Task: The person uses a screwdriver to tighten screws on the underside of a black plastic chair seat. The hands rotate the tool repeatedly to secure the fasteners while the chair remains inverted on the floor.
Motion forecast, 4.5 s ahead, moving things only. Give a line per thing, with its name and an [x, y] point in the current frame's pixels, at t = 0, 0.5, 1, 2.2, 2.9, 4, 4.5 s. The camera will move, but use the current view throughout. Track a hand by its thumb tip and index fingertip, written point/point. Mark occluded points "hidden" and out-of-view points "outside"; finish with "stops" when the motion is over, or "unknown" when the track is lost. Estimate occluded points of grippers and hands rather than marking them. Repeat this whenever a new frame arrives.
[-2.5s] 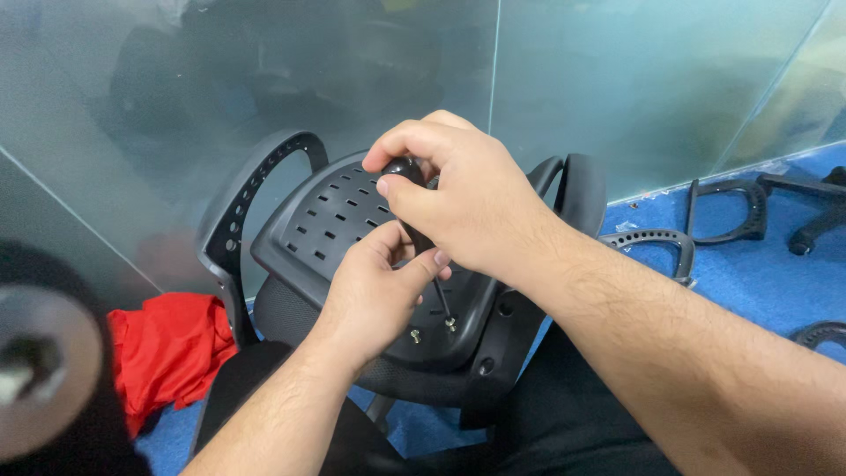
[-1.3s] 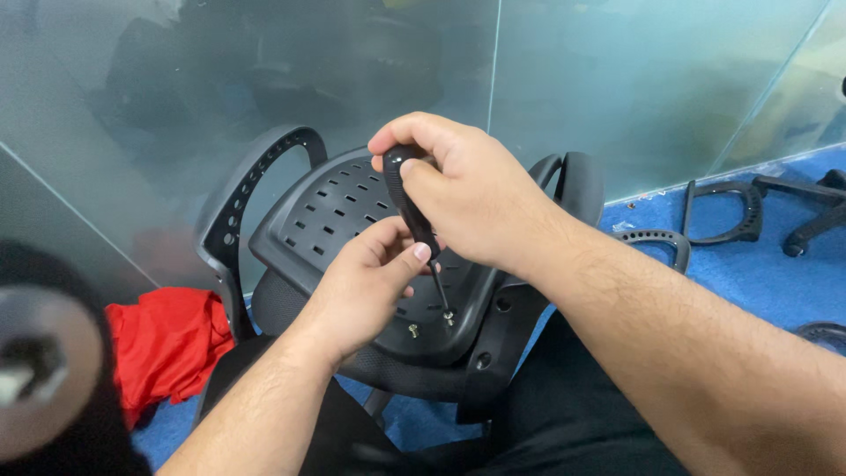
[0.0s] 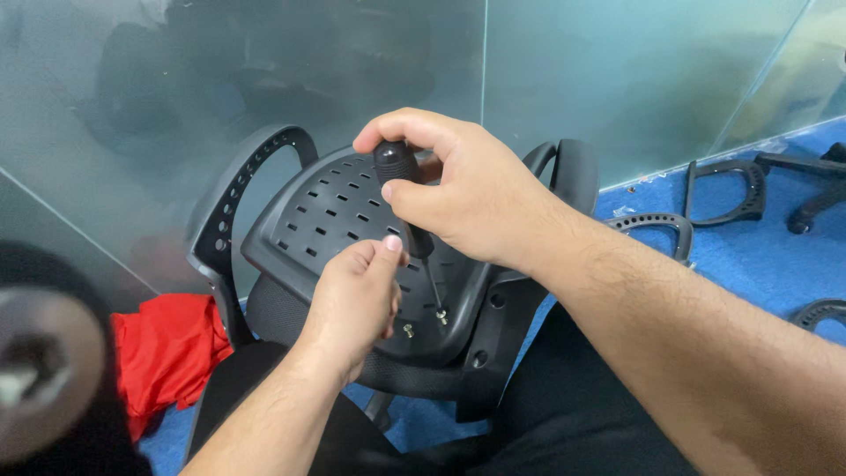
black-handled screwdriver: [412, 222] [415, 218] [413, 216] [521, 162] [504, 173] [481, 188] [477, 189]
black swivel chair with perforated plastic panel: [370, 247] [370, 247] [370, 247] [406, 232] [410, 235] [406, 232] [400, 234]
left hand: [394, 239]/[410, 268] [434, 324]/[441, 299] [438, 323]/[434, 313] [468, 298]/[433, 314] [441, 328]/[437, 283] [459, 339]/[435, 297] [454, 351]/[423, 326]
right hand: [391, 194]/[359, 155] [417, 156]/[375, 157] [400, 202]/[373, 151] [522, 134]/[543, 61] [500, 149]/[525, 84] [474, 162]/[493, 102] [476, 148]/[498, 90]

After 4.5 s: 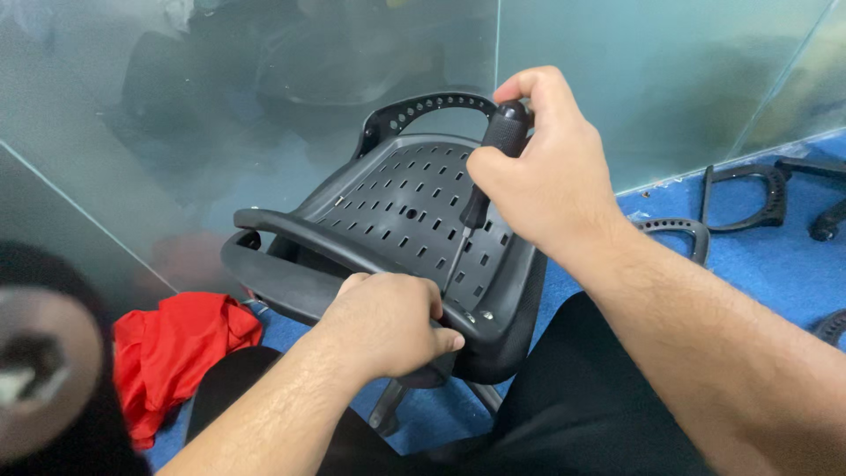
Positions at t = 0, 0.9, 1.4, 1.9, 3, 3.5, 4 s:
black-handled screwdriver: [484, 189] [460, 198] [474, 192] [481, 219] [478, 234] [483, 237] [495, 245]
left hand: [459, 349]/[428, 324] [420, 364]/[407, 329] [416, 357]/[421, 299] [422, 385]/[440, 303] [417, 391]/[432, 314] [419, 392]/[427, 317] [417, 395]/[425, 318]
right hand: [483, 148]/[505, 91] [454, 174]/[468, 112] [476, 175]/[490, 119] [486, 193]/[488, 154] [478, 202]/[482, 167] [492, 203]/[497, 171] [512, 206]/[527, 182]

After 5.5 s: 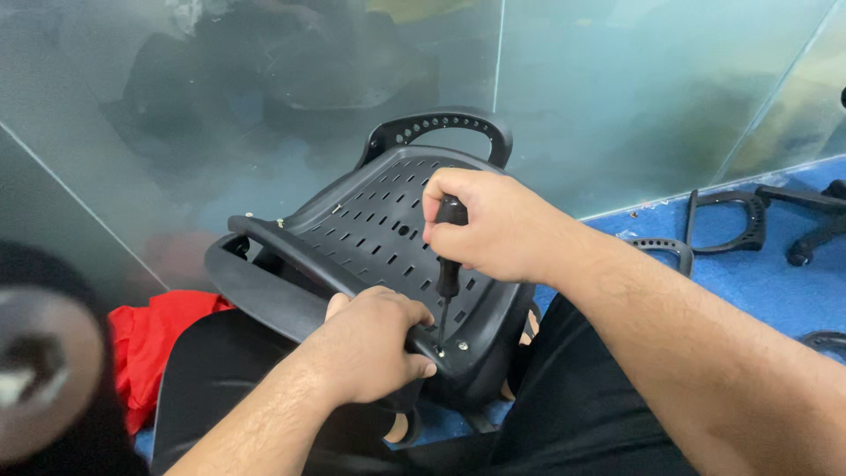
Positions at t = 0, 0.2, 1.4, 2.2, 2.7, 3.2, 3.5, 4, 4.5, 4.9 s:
black-handled screwdriver: [449, 264] [452, 267] [420, 274] [411, 262] [412, 263] [416, 257] [417, 256] [414, 256] [414, 265] [414, 266]
left hand: [430, 375]/[428, 327] [433, 362]/[426, 305] [453, 291]/[455, 281] [436, 287]/[424, 280] [437, 286]/[433, 274] [438, 281]/[447, 270] [438, 277]/[440, 264] [428, 275]/[430, 268] [436, 294]/[433, 280] [437, 289]/[440, 275]
right hand: [443, 240]/[441, 231] [444, 239]/[438, 235] [414, 261]/[403, 256] [391, 223]/[370, 194] [401, 217]/[378, 204] [408, 212]/[391, 210] [412, 218]/[390, 205] [403, 212]/[388, 187] [393, 224]/[374, 199] [406, 229]/[374, 222]

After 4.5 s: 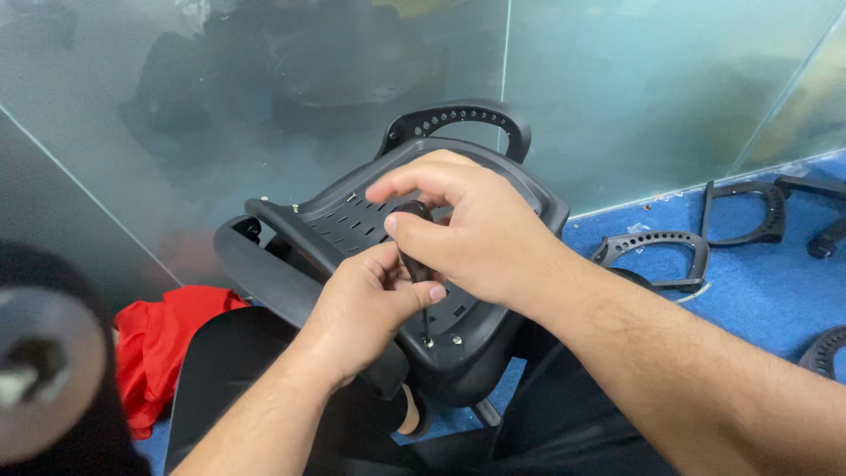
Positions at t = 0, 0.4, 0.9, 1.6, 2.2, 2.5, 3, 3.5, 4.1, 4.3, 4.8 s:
left hand: [441, 294]/[438, 280] [442, 289]/[445, 275] [431, 275]/[444, 259] [431, 278]/[438, 267] [434, 287]/[439, 280] [431, 292]/[413, 289] [441, 284]/[437, 277] [445, 292]/[448, 295] [431, 278]/[441, 279] [436, 280]/[422, 294] [440, 278]/[440, 276]
right hand: [395, 224]/[377, 199] [410, 228]/[378, 222] [422, 212]/[390, 209] [411, 217]/[385, 204] [420, 191]/[390, 200] [393, 204]/[384, 183] [405, 192]/[388, 197] [404, 228]/[399, 213] [401, 205]/[389, 189] [392, 195]/[391, 187] [394, 200]/[393, 199]

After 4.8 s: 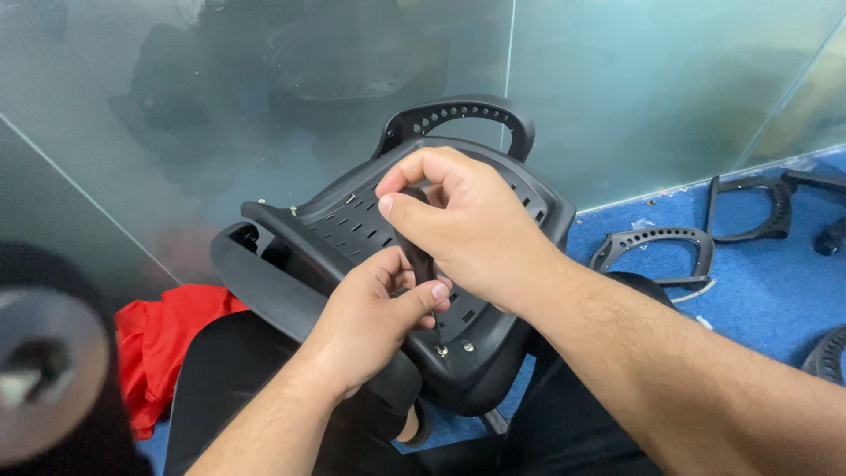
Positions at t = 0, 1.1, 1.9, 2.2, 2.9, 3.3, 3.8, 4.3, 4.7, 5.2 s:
black-handled screwdriver: [423, 262] [418, 264] [428, 261] [430, 260] [439, 255] [435, 256] [428, 256] [431, 253] [429, 254] [429, 259]
left hand: [444, 286]/[443, 283] [445, 286]/[425, 282] [441, 279]/[448, 269] [451, 290]/[420, 280] [469, 274]/[469, 265] [459, 285]/[449, 277] [451, 280]/[448, 272] [447, 278]/[418, 294] [441, 278]/[440, 279] [443, 289]/[437, 280]
right hand: [396, 207]/[394, 206] [393, 208]/[385, 192] [426, 198]/[395, 207] [410, 207]/[405, 201] [449, 199]/[431, 185] [434, 203]/[423, 174] [407, 199]/[392, 173] [415, 208]/[400, 192] [433, 204]/[398, 189] [424, 221]/[394, 203]

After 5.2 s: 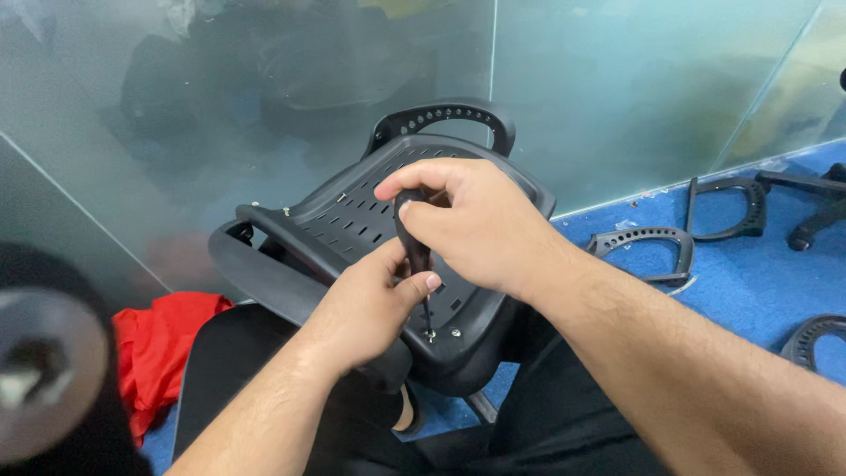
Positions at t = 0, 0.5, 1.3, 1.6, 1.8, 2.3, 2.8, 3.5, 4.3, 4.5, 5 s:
black-handled screwdriver: [418, 253] [434, 242] [435, 233] [433, 236] [433, 234] [469, 224] [484, 255] [486, 260] [468, 261] [466, 261] [461, 267]
left hand: [433, 282]/[427, 275] [444, 272]/[429, 266] [447, 246]/[457, 233] [451, 258]/[430, 253] [439, 249]/[436, 238] [464, 273]/[451, 264] [482, 274]/[485, 274] [477, 280]/[483, 274] [462, 290]/[463, 282] stops
right hand: [412, 215]/[382, 198] [419, 205]/[415, 189] [450, 189]/[418, 169] [442, 193]/[415, 155] [452, 194]/[422, 158] [466, 185]/[474, 167] [483, 225]/[490, 212] [493, 203]/[486, 211] [483, 218]/[474, 218] [475, 221]/[468, 220] [459, 241]/[463, 220]

